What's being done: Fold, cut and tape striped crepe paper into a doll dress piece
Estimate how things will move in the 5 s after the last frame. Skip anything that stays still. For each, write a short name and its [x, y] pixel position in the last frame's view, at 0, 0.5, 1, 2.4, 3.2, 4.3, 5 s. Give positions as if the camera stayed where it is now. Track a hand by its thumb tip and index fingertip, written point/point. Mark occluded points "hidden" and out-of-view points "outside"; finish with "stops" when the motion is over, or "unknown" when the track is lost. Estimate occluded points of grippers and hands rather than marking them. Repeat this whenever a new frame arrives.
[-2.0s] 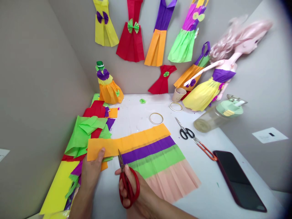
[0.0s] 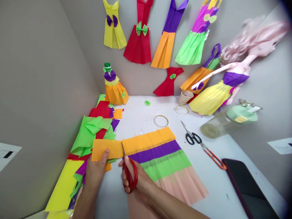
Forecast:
striped crepe paper panel: [157, 162] [157, 162] [157, 162] [162, 171] [159, 169] [158, 167] [160, 166]
red-handled scissors: [128, 167] [128, 164] [159, 163] [204, 157] stops
orange crepe paper rectangle: [107, 149] hidden hidden [85, 143] stops
right hand: [128, 154]/[121, 165] [130, 151]/[122, 163] [157, 156]/[148, 157] [187, 141]/[183, 141] [173, 137]/[173, 138] [172, 142]/[168, 142] [173, 143]/[169, 142]

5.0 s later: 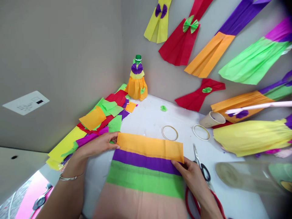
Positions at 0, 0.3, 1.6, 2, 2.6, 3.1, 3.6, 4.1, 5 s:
striped crepe paper panel: [146, 175] [146, 175] [140, 167] [141, 168] [144, 174] [161, 187] [160, 185] [161, 183] [166, 187]
left hand: [120, 148]/[125, 145] [120, 142]/[121, 141] unknown
right hand: [171, 161]/[168, 157] [173, 159]/[169, 156] [173, 156]/[171, 159] [178, 155]/[174, 154] [167, 163]/[167, 160] [168, 162]/[165, 160] [170, 163]/[164, 160] [170, 160]/[166, 160] [172, 170]/[166, 160]

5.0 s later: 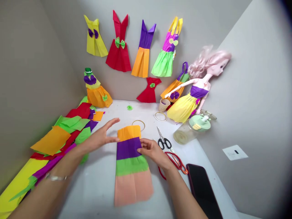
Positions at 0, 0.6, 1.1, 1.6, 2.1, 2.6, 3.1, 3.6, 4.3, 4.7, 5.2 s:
striped crepe paper panel: [131, 163] [126, 164] [120, 158] [118, 155] [118, 153] [118, 151] [119, 150] [119, 150] stops
red-handled scissors: [170, 159] [170, 159] [161, 158] [141, 143] [129, 137] [127, 134] [126, 134] [126, 134] [123, 132] [123, 133] [120, 131]
left hand: [121, 139]/[121, 120] [119, 141]/[121, 141] [116, 136]/[119, 135] [116, 134]/[115, 136] [113, 132]/[113, 134] [113, 132]/[112, 133] [114, 131]/[113, 133] [114, 131]/[113, 133] [114, 131]/[113, 133] stops
right hand: [137, 151]/[134, 146] [135, 148]/[132, 146] [169, 165]/[164, 153] [138, 154]/[138, 140] [125, 149]/[125, 139] [122, 145]/[123, 137] [121, 142]/[125, 140] [123, 141]/[125, 139] [119, 137]/[124, 138] [120, 139]/[121, 136] [117, 134]/[119, 137]

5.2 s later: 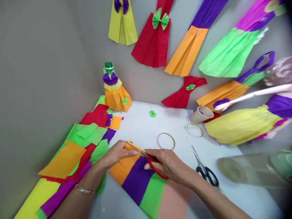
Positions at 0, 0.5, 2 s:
striped crepe paper panel: [145, 185] [148, 182] [150, 182]
red-handled scissors: [151, 162] [173, 140] [188, 147]
thin orange paper sliver: [136, 147] [141, 136] [141, 136]
right hand: [145, 164]/[145, 164] [167, 146]/[168, 138] [160, 173]/[161, 160]

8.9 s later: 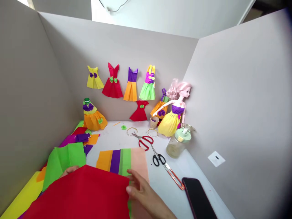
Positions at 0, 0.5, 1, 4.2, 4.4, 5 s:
red crepe paper sheet: [84, 196] [113, 193] [122, 183] [121, 183] [122, 183] [123, 175]
right hand: [128, 188]/[124, 172] [146, 163]/[144, 169] [154, 173]/[152, 174] [149, 165]/[148, 168] [148, 165]/[148, 169] [146, 155]/[147, 157]

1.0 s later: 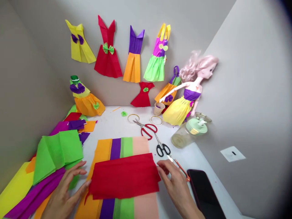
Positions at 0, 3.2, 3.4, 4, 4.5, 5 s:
red crepe paper sheet: [124, 177] [122, 175] [124, 175] [125, 171] [127, 182] [125, 185]
right hand: [160, 168]/[158, 168] [153, 157]/[152, 160] [152, 157]/[153, 161] [151, 149]/[153, 152] [115, 134]/[115, 135] [118, 144]/[118, 144]

